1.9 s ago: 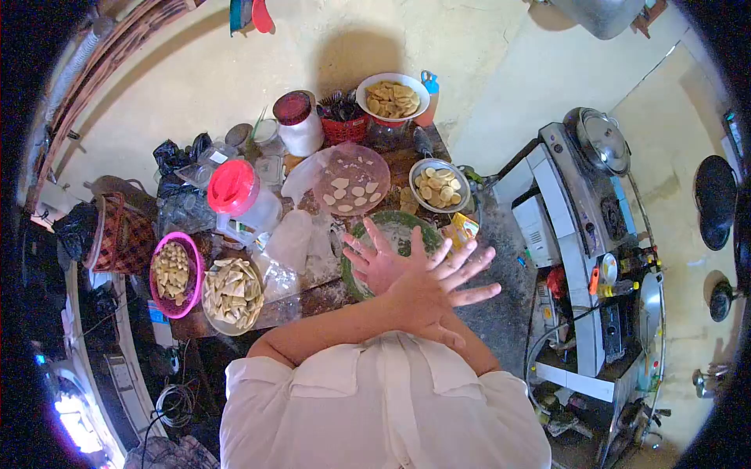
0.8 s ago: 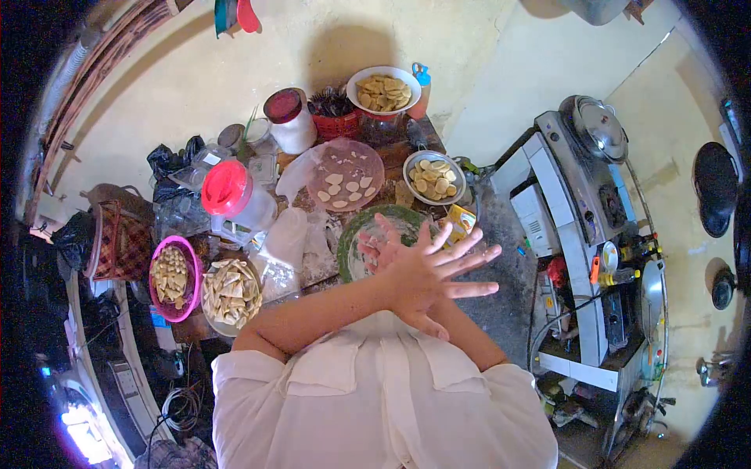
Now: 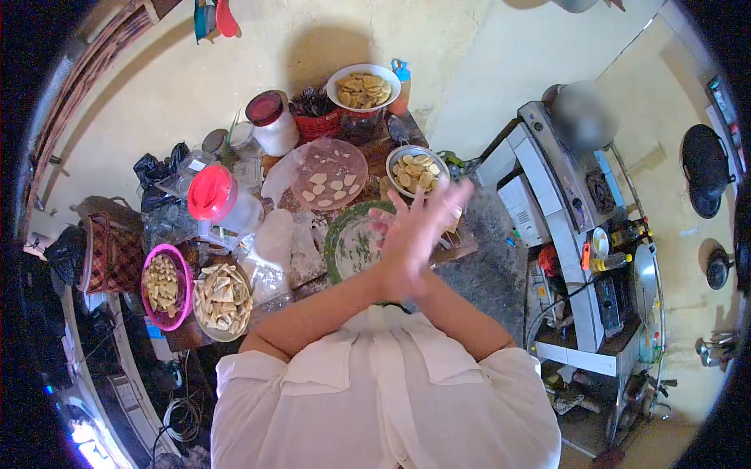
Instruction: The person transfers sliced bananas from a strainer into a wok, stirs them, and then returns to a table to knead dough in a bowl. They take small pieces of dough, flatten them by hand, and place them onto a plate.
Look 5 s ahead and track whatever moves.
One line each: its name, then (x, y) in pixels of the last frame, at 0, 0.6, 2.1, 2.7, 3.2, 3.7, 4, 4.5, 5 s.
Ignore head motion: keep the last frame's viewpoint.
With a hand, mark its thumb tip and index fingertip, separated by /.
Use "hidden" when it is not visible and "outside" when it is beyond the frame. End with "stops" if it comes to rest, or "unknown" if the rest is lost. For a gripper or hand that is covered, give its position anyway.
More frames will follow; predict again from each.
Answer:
flattened dough piece: hidden hidden hidden hidden hidden (396, 288) (408, 278) (425, 262) (416, 275)
left hand: (445, 292)/(470, 205) (463, 326)/(498, 258) (466, 338)/(506, 279) (456, 307)/(488, 237) (462, 278)/(461, 191) (440, 217)/(434, 176) (447, 234)/(442, 196) (412, 262)/(424, 235) (405, 276)/(410, 256)
right hand: (430, 222)/(399, 185) (389, 212)/(368, 205) (411, 205)/(365, 199) (434, 201)/(382, 190) (408, 211)/(364, 209) (439, 208)/(371, 203) (447, 207)/(388, 193) (462, 201)/(402, 185) (459, 208)/(397, 189)

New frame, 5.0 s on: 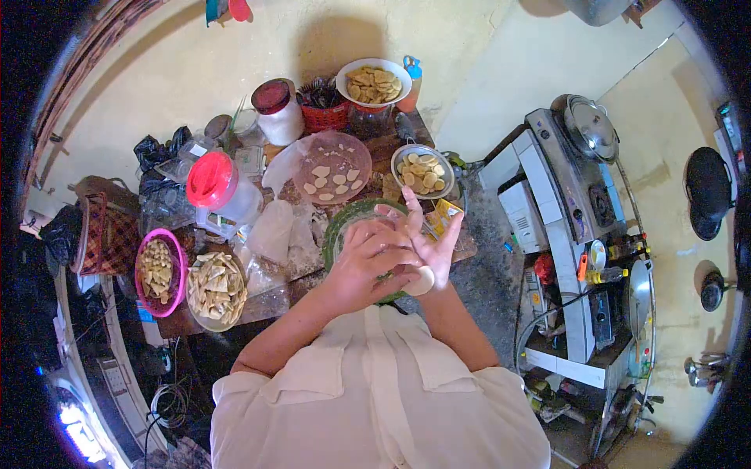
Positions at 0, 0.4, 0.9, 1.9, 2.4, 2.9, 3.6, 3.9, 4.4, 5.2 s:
flattened dough piece: (419, 280) (416, 285) (401, 288) (351, 254) (335, 192) (340, 159) (333, 157) stops
left hand: (407, 279)/(414, 260) (405, 284)/(409, 270) (393, 289)/(397, 273) (347, 249)/(350, 244) (331, 190)/(333, 189) (335, 153)/(336, 149) (336, 215)/(337, 203) (366, 251)/(366, 234) (381, 246)/(378, 230) (381, 259)/(390, 239)
right hand: (466, 213)/(404, 190) (461, 213)/(401, 192) (419, 213)/(370, 211) (359, 252)/(355, 249) (385, 220)/(375, 221) (401, 241)/(393, 240) (396, 259)/(392, 245) (385, 240)/(389, 232) (390, 231)/(382, 230) (400, 250)/(390, 246)

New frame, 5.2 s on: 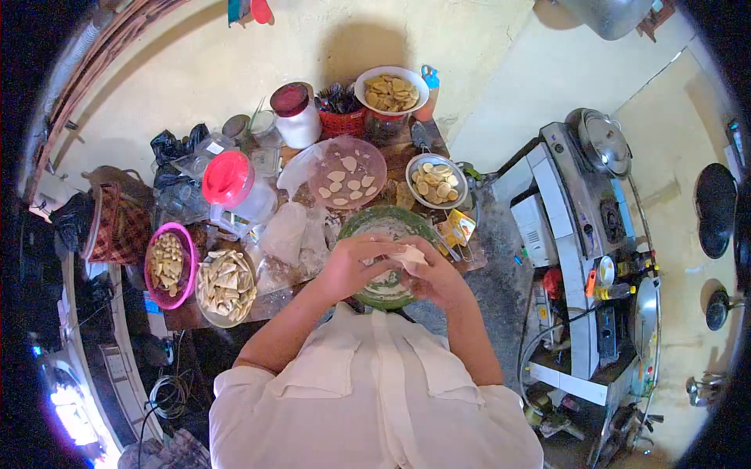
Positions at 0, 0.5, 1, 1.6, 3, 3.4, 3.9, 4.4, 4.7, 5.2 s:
large dough lump: (410, 258) (410, 274) (407, 271) (427, 253) hidden hidden hidden (368, 237) stops
left hand: (392, 266)/(402, 246) (391, 272)/(395, 258) (389, 268)/(392, 260) (340, 233)/(342, 222) (447, 320)/(476, 265) (461, 363)/(505, 309) (460, 322)/(486, 240) (466, 344)/(505, 280) (462, 350)/(508, 285) (470, 354)/(512, 299)
right hand: (411, 258)/(401, 253) (406, 272)/(399, 266) (400, 262)/(402, 255) (428, 248)/(431, 237) (436, 221)/(384, 210) (420, 225)/(370, 218) (416, 224)/(377, 219) (411, 234)/(383, 231) (411, 238)/(380, 235) (405, 240)/(383, 237)

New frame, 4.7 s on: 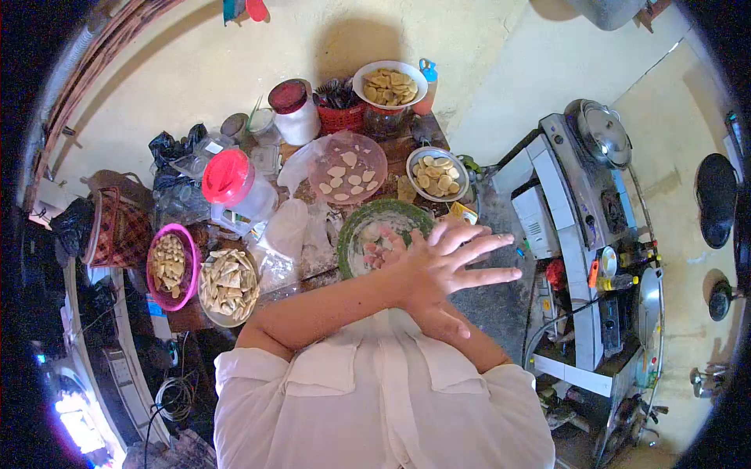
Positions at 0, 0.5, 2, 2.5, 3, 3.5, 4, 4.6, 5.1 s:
left hand: (469, 342)/(514, 275) (477, 346)/(517, 289) (397, 265)/(418, 183) (415, 325)/(432, 269) (408, 317)/(423, 272) (406, 319)/(419, 276) (367, 224)/(369, 213) (392, 257)/(392, 254) (400, 262)/(397, 258)
right hand: (413, 231)/(382, 229) (408, 233)/(385, 231) (410, 244)/(387, 239) (382, 270)/(373, 263) (372, 272)/(369, 257) (371, 278)/(368, 257) (407, 254)/(395, 249) (402, 259)/(400, 251) (405, 257)/(400, 253)

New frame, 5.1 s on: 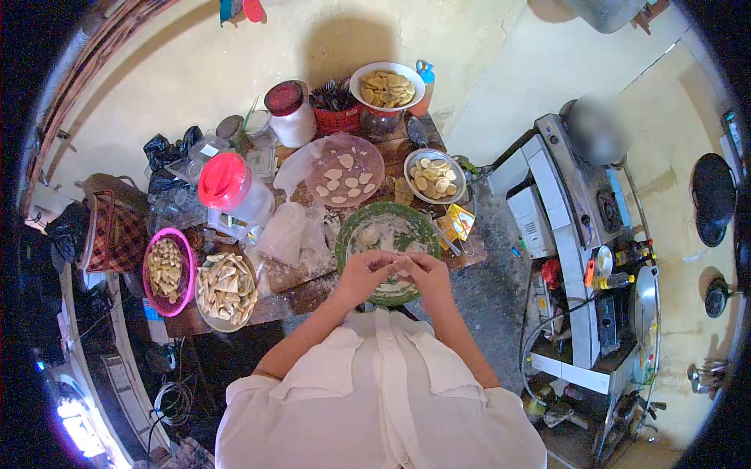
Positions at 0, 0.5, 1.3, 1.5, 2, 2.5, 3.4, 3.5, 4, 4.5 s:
large dough lump: (368, 236) (368, 236) (368, 236) (368, 236) (368, 236) (368, 236) (380, 230) (387, 236) (412, 248) (416, 256)
small flattened dough piece: (400, 264) (399, 258) (395, 259) (385, 247) (380, 198) (375, 159) stops
left hand: (401, 266)/(397, 262) (394, 258)/(393, 255) (389, 256)/(388, 253) (376, 244)/(379, 244) (361, 163)/(357, 162) (368, 171)/(367, 161) (371, 242)/(365, 223) (379, 249)/(376, 229) (396, 252)/(398, 235) (402, 260)/(407, 246)
right hand: (405, 260)/(400, 257) (401, 266)/(399, 252) (403, 253)/(400, 253) (408, 246)/(400, 241) (416, 248)/(406, 247) (400, 264)/(405, 253) (384, 229)/(377, 221) (395, 228)/(387, 223) (419, 236)/(409, 235) (421, 244)/(416, 242)

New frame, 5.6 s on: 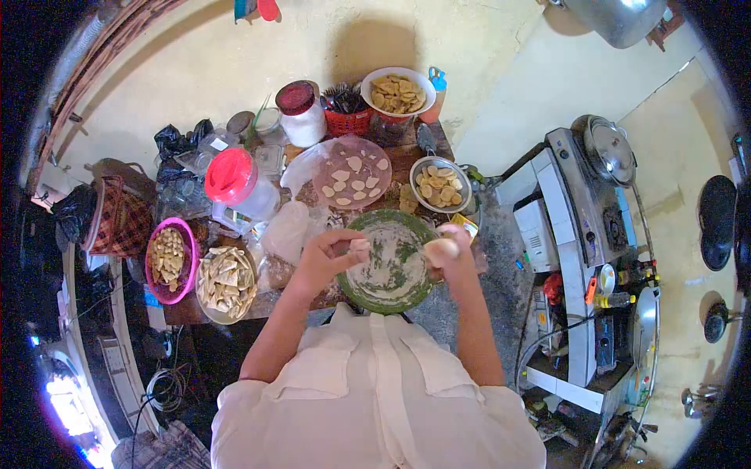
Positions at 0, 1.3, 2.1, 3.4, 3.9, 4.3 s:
large dough lump: (440, 251) (372, 249) stops
small dough piece: (359, 247) hidden hidden hidden (417, 288) (410, 305)
left hand: (363, 251)/(364, 241) (449, 355)/(507, 284) (466, 359)/(499, 286) (449, 364)/(488, 295) (426, 274)/(468, 230) (482, 275)/(499, 248)
right hand: (429, 248)/(434, 235) (436, 232)/(400, 213) (419, 235)/(368, 228) (415, 236)/(387, 230) (429, 237)/(396, 228) (423, 246)/(392, 235)

